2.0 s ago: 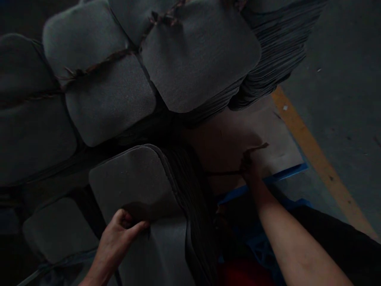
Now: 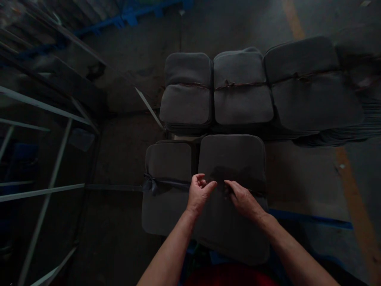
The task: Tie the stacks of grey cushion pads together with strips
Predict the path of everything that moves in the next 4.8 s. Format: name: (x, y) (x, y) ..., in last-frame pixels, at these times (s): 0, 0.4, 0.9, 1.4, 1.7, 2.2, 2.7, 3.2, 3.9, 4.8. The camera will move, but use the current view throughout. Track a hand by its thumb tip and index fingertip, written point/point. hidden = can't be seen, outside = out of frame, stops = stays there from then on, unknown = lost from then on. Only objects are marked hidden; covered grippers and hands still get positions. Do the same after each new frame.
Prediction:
left hand: (214, 182)/(204, 177) (214, 188)/(208, 182) (234, 196)/(228, 190) (234, 186)/(239, 185) (234, 183)/(239, 182) (222, 182)/(219, 179) (219, 187)/(219, 183) (219, 187)/(220, 186) (218, 179)/(219, 186) (223, 183)/(226, 185)
right hand: (231, 193)/(222, 182) (228, 187)/(224, 185) (228, 184)/(225, 184) (229, 189)/(224, 183) (229, 191)/(220, 184) (228, 186)/(222, 188) (228, 185)/(224, 186) (227, 191)/(222, 192) (232, 188)/(226, 182) (230, 189)/(224, 184)

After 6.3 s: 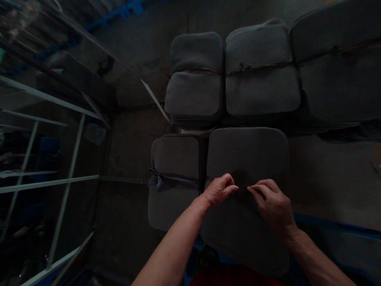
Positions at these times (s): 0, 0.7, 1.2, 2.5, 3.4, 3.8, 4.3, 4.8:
dark brown fabric strip: (242, 188) (232, 183) (232, 189) (233, 183) (237, 187) (233, 190) (233, 188) (234, 187)
left hand: (238, 188)/(233, 187) (237, 182)/(233, 184) (231, 176)/(227, 177) (237, 188)/(236, 183) (233, 188)/(233, 192) (231, 187)/(234, 187) stops
right hand: (249, 187)/(251, 189) (238, 188)/(235, 186) (237, 191)/(234, 192) stops

